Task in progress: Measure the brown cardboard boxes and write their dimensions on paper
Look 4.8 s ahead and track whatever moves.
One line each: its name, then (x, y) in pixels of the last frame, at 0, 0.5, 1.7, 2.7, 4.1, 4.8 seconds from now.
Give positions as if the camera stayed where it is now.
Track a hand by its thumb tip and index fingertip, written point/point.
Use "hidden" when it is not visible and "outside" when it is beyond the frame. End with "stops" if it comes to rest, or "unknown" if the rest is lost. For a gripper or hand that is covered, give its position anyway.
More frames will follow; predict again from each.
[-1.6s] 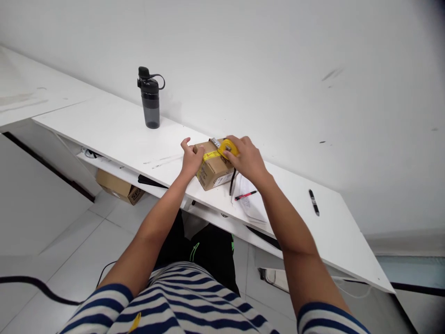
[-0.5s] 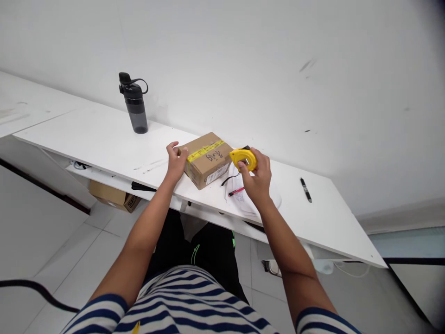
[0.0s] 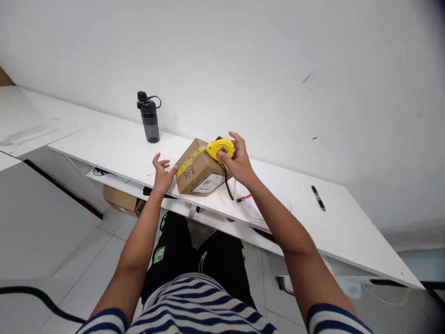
brown cardboard box with yellow tape: (200, 169) (194, 178) (196, 176) (200, 166) stops
yellow tape measure: (220, 149) (184, 151) (231, 159) (235, 212) (249, 226) (249, 224)
red pen: (243, 199) (243, 199) (243, 199) (243, 199) (283, 203) (283, 203)
left hand: (178, 166)/(162, 154) (181, 163)/(167, 153) (181, 160)/(182, 149) (245, 217)/(241, 202) (252, 231)/(256, 222) (251, 231)/(257, 220)
right hand: (220, 153)/(230, 131) (187, 156)/(178, 135) (229, 163)/(220, 150) (261, 220)/(243, 198) (259, 195)/(264, 206) (261, 196)/(265, 208)

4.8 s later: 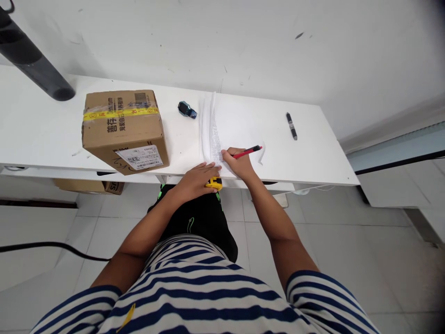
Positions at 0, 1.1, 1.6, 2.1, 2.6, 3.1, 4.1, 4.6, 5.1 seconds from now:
brown cardboard box with yellow tape: (125, 132) (125, 132) (125, 132) (125, 132) (125, 132) (139, 152) (133, 143) (139, 153) (134, 152)
yellow tape measure: (214, 184) (213, 181) (198, 179) (51, 149) (90, 107) (79, 115) (144, 107) (70, 113) (113, 82)
red pen: (245, 152) (245, 150) (240, 160) (231, 159) (219, 158) (196, 155) stops
left hand: (217, 190)/(222, 176) (216, 184)/(219, 170) (198, 183)/(191, 165) (16, 173)/(23, 130) (81, 133)/(69, 115) (94, 143)/(82, 119) (91, 137)/(83, 116) (90, 139)/(55, 125) (94, 143)/(33, 118)
right hand: (222, 150)/(228, 162) (225, 149)/(234, 159) (232, 144)/(231, 145) (193, 139)/(189, 112) (86, 110)/(78, 63) (86, 131)/(74, 105) (145, 120)/(143, 98) (74, 125)/(77, 103) (93, 80)/(120, 76)

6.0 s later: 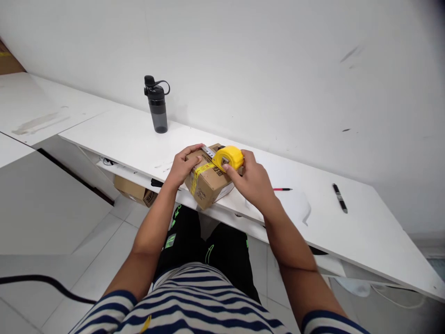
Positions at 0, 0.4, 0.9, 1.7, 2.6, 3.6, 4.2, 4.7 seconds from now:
brown cardboard box with yellow tape: (208, 181) (214, 175) (213, 175) (211, 175) (223, 177) (221, 174) (224, 173) (223, 181)
yellow tape measure: (229, 159) (255, 181) (250, 176) (237, 135) (237, 151) (261, 163) (257, 158) (214, 149)
left hand: (201, 158)/(203, 146) (199, 158)/(203, 147) (200, 157)/(204, 147) (190, 160)/(189, 149) (199, 166)/(195, 154) (204, 172)/(202, 156) (209, 167)/(205, 157) (208, 168)/(202, 156)
right hand: (222, 164)/(232, 155) (251, 189)/(260, 178) (244, 184)/(255, 170) (230, 140)/(240, 135) (232, 156)/(235, 146) (258, 172)/(254, 159) (257, 167)/(254, 153) (212, 156)/(211, 143)

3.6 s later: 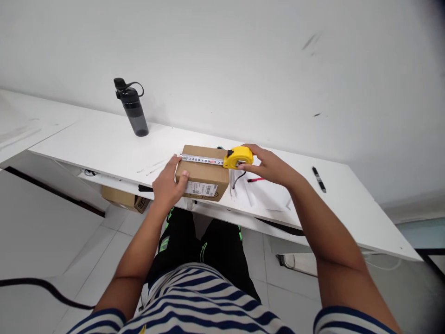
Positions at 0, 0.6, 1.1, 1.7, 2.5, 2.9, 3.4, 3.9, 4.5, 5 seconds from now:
brown cardboard box with yellow tape: (202, 173) (204, 172) (204, 179) (204, 173) (197, 164) stops
yellow tape measure: (238, 158) (234, 154) (192, 149) (235, 158) (261, 206) (245, 205) (239, 215) stops
red pen: (257, 179) (257, 179) (257, 179) (257, 179) (269, 175) (259, 176) (281, 197) (276, 192) (277, 194) (279, 195)
left hand: (186, 173)/(182, 158) (189, 167)/(186, 157) (189, 169)/(183, 158) (184, 166)/(168, 151) (268, 222)/(274, 204) (251, 220)/(253, 200) (246, 227)/(244, 209) stops
right hand: (236, 167)/(232, 154) (235, 162)/(232, 149) (189, 157)/(189, 143) (229, 169)/(236, 153) (280, 180)/(274, 176) (268, 176)/(264, 177) (275, 182)/(262, 190) (258, 184)/(265, 197) stops

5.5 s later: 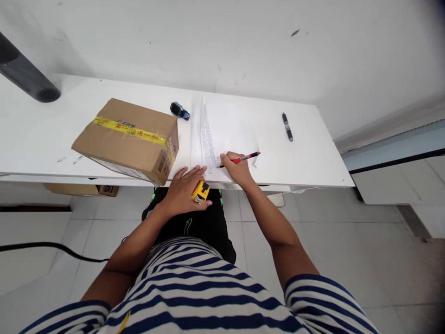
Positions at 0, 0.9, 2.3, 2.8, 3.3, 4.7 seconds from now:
brown cardboard box with yellow tape: (128, 140) (128, 140) (128, 140) (128, 140) (128, 140) (119, 159)
yellow tape measure: (201, 192) (198, 191) (190, 182) (203, 166) hidden (176, 147)
red pen: (240, 160) (241, 159) (216, 149) stops
right hand: (221, 154)/(228, 167) (226, 149)/(223, 157) (172, 191)/(200, 177) (190, 170)/(210, 164) unknown

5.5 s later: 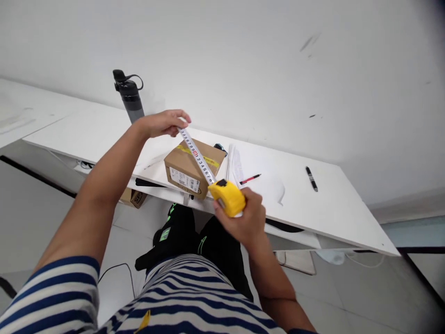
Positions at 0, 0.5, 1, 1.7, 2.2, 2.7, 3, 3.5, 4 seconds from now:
brown cardboard box with yellow tape: (194, 168) (198, 164) (196, 165) (192, 168) (195, 166) (192, 158) (184, 165) (171, 178) (173, 173)
yellow tape measure: (227, 197) (182, 178) (187, 175) (225, 178) (231, 175) (225, 162) (184, 132) (158, 143) (180, 150)
left hand: (187, 130)/(187, 126) (216, 139)/(209, 146) unknown
right hand: (213, 199)/(231, 188) (162, 185)/(185, 164) (164, 182)/(189, 160) (219, 183)/(231, 167) (226, 183)/(237, 166) (226, 166)/(233, 154) (180, 129)/(196, 116) (153, 148)/(150, 130) (177, 154)/(169, 145)

